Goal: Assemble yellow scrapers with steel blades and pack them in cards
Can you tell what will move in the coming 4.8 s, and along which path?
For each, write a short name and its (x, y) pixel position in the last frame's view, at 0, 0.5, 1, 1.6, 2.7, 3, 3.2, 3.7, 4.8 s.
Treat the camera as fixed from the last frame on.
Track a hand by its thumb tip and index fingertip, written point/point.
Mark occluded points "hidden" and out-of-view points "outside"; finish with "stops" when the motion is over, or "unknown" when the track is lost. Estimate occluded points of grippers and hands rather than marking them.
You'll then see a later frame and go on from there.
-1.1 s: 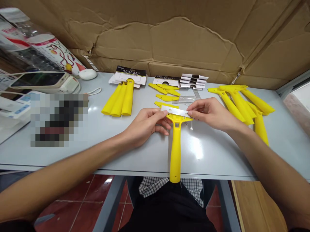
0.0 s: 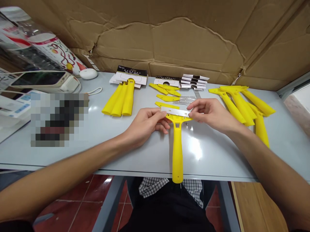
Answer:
left hand: (170, 112)/(171, 120) (166, 111)/(169, 117) (166, 110)/(168, 117) (169, 117)/(172, 116) (166, 110)/(162, 104) (166, 108)/(161, 104) (166, 108)/(160, 104) (166, 108)/(161, 104) (168, 111)/(162, 105)
right hand: (187, 115)/(187, 112) (184, 116)/(187, 116) (182, 118)/(190, 122) (184, 118)/(191, 120) (184, 115)/(187, 119) stops

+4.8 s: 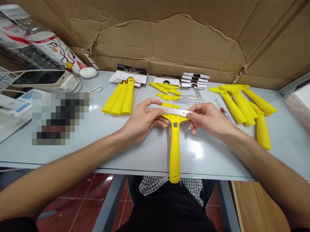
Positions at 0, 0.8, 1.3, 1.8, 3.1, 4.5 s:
yellow scraper handle: (175, 143) (190, 131) (191, 133) stops
steel scraper blade: (176, 112) (186, 103) (187, 105) (186, 105) (189, 104) (186, 105)
yellow blade cover plate: (169, 105) (168, 106) (166, 101) (163, 90) (182, 105) (171, 96)
left hand: (167, 110)/(162, 105) (164, 111)/(169, 108) (157, 103)/(164, 102) (163, 92)/(162, 69) (175, 103)/(170, 100) (164, 87)/(159, 89)
right hand: (183, 115)/(185, 119) (194, 107)/(199, 109) (195, 108)/(198, 110) (196, 108)/(197, 110) (193, 109)/(197, 110) (192, 108)/(197, 110)

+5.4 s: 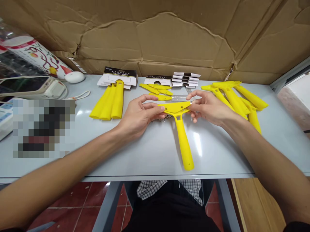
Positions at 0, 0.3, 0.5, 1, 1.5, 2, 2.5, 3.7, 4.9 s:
left hand: (165, 109)/(158, 100) (165, 107)/(156, 99) (165, 107)/(154, 99) (165, 107)/(154, 99) (162, 105)/(156, 99) (167, 106)/(168, 107) (166, 110)/(166, 114) (167, 111)/(168, 113) (152, 121)/(152, 122)
right hand: (183, 108)/(188, 102) (185, 105)/(188, 102) (185, 100)/(189, 103) (183, 106)/(188, 103) (184, 106)/(185, 103) (181, 110)/(185, 105) (178, 110)/(184, 112) (181, 110)/(184, 112) (185, 108)/(189, 109)

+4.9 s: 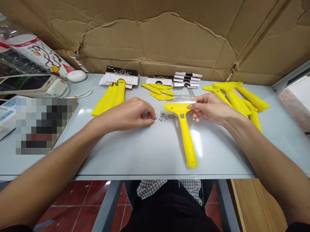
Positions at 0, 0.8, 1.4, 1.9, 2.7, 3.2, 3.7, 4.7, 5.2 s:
yellow scraper handle: (186, 134) (187, 134) (187, 135) (186, 136) (186, 137) (183, 138) (170, 137) (170, 121) (172, 116)
small metal screw: (156, 119) (156, 119) (156, 118) (161, 105) (168, 111) (169, 111) (170, 107) hidden hidden
left hand: (153, 120)/(153, 122) (153, 117)/(154, 119) (151, 117)/(154, 120) (160, 106)/(159, 106) (169, 109)/(171, 105) (170, 110)/(167, 101) (168, 107)/(165, 95) (177, 117)/(181, 98) (173, 117)/(175, 100)
right hand: (186, 108)/(191, 110) (184, 108)/(190, 110) (184, 109)/(190, 110) (183, 109)/(189, 110) (182, 110)/(187, 112) (184, 110)/(187, 111) (182, 115)/(183, 116) (182, 108)/(189, 110) (179, 110)/(186, 111)

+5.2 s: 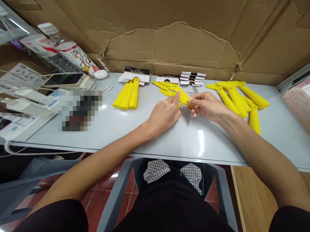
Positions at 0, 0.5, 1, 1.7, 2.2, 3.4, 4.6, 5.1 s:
yellow scraper handle: (177, 108) (160, 113) (156, 116) (158, 119) (161, 120) (162, 125) stops
steel scraper blade: (186, 92) (178, 87) (178, 90) (179, 94) (177, 93) (178, 97) (179, 98) (177, 94)
yellow blade cover plate: (184, 97) (177, 92) (176, 95) (176, 99) (175, 98) (176, 102) (177, 103) (175, 99)
small metal screw: hidden hidden (170, 93) (171, 96) (170, 96) (173, 100) (174, 102) (171, 98)
small metal screw: hidden (184, 116) (184, 116) (184, 116) (186, 113) (184, 107) (184, 108) (184, 103)
left hand: (178, 110)/(181, 95) (174, 105)/(177, 94) (173, 108)/(167, 111) (175, 113)/(169, 115) (177, 112)/(172, 113) (180, 116)/(176, 116) (181, 118)/(174, 117) (180, 114)/(174, 114)
right hand: (183, 103)/(189, 104) (209, 81)/(211, 90) (213, 95)/(213, 99) (188, 116)/(185, 117) (190, 113)/(187, 116) (185, 107)/(186, 109) (181, 109)/(187, 109) (182, 104)/(187, 106)

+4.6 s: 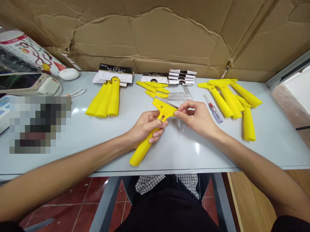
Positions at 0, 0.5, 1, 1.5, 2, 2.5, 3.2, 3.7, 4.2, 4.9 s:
yellow scraper handle: (150, 137) (148, 136) (149, 137) (150, 138) (147, 139) (148, 139) (149, 139) (144, 133) (143, 134) (144, 137)
steel scraper blade: (167, 102) (164, 98) (164, 99) (165, 99) (163, 98) (164, 99) (165, 99) (159, 95) stops
yellow blade cover plate: (165, 108) (162, 104) (163, 105) (164, 106) (162, 105) (163, 106) (164, 106) (158, 101) stops
small metal screw: (161, 107) (158, 103) (159, 104) (160, 104) (158, 103) (159, 105) (160, 105) (152, 99) stops
small metal screw: (174, 113) (174, 109) (173, 110) (174, 111) (173, 109) (173, 111) (173, 112) (166, 104) stops
clear and red screwdriver: (213, 108) (213, 108) (213, 108) (213, 108) (213, 108) (213, 108) (213, 108) (213, 108) (206, 104) (185, 108)
left hand: (171, 125)/(163, 124) (169, 122)/(162, 121) (170, 125)/(164, 120) (170, 123)/(165, 122) (169, 122)/(162, 125) (170, 125)/(165, 122) (170, 125)/(167, 122) (163, 116)/(157, 118) (162, 116)/(155, 119) (163, 119)/(157, 121)
right hand: (170, 114)/(178, 114) (171, 110)/(178, 111) (171, 111)/(177, 111) (174, 110)/(177, 112) (176, 109)/(174, 109) (178, 111)/(175, 112) (178, 112)/(174, 115) (207, 97)/(213, 98) (204, 105)/(210, 108) (189, 110)/(186, 110)

